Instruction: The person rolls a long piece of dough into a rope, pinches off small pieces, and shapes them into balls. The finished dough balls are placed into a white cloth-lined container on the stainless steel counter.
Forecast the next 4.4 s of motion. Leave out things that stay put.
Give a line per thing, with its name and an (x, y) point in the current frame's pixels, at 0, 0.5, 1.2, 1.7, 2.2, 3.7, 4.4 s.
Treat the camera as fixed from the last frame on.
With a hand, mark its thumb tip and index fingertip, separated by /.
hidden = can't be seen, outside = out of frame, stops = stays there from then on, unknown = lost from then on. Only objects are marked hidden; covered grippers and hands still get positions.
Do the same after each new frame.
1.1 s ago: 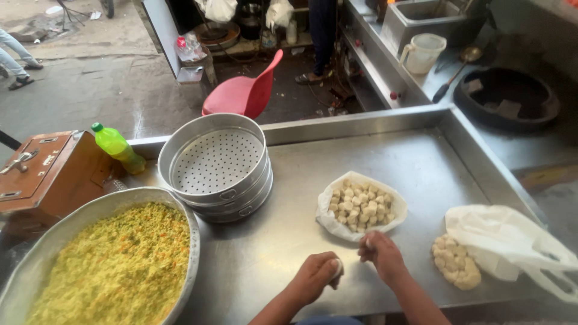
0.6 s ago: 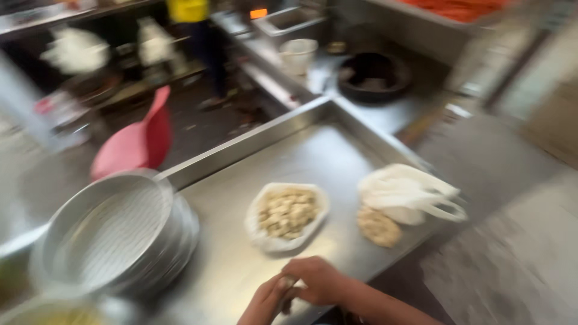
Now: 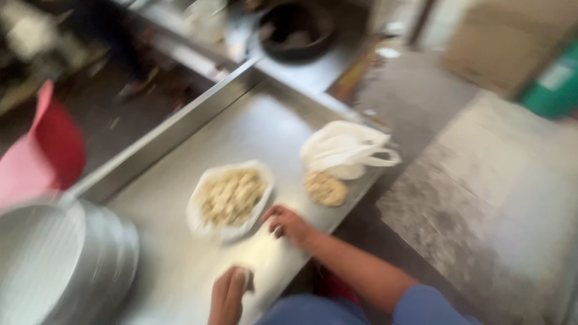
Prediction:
piece of pale dough: (245, 270) (246, 272) (231, 281) (235, 282) (232, 264) (228, 265) (238, 258)
left hand: (240, 267)/(254, 272) (241, 273)/(253, 283) (225, 273)/(240, 281) (219, 275)/(227, 258) (224, 264)/(240, 273) (208, 261)/(232, 249) (229, 259)/(242, 264)
right hand: (272, 222)/(265, 217) (244, 284)/(236, 270) (250, 190)/(240, 197) (239, 286)/(231, 271) (235, 255)/(236, 251) (246, 262)/(237, 247) (237, 259)/(237, 253)

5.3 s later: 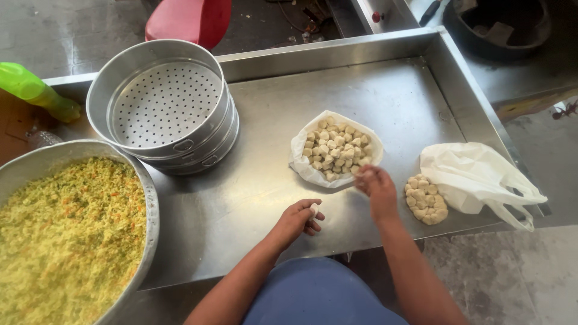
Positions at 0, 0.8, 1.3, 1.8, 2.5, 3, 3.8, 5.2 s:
piece of pale dough: (313, 210) (326, 212) (323, 209) (315, 210) (359, 179) hidden hidden hidden
left hand: (312, 209)/(319, 199) (320, 207)/(324, 218) (316, 203)/(319, 218) (315, 206)/(315, 218) (304, 217)/(308, 218) (304, 216)/(306, 217) (296, 208)/(296, 205) (296, 209)/(296, 208)
right hand: (366, 173)/(362, 168) (322, 217)/(324, 204) (320, 212)/(319, 204) (336, 193)/(333, 196) (369, 178)/(368, 176) (370, 167)/(368, 164) (323, 225)/(337, 196) (335, 179)/(338, 172)

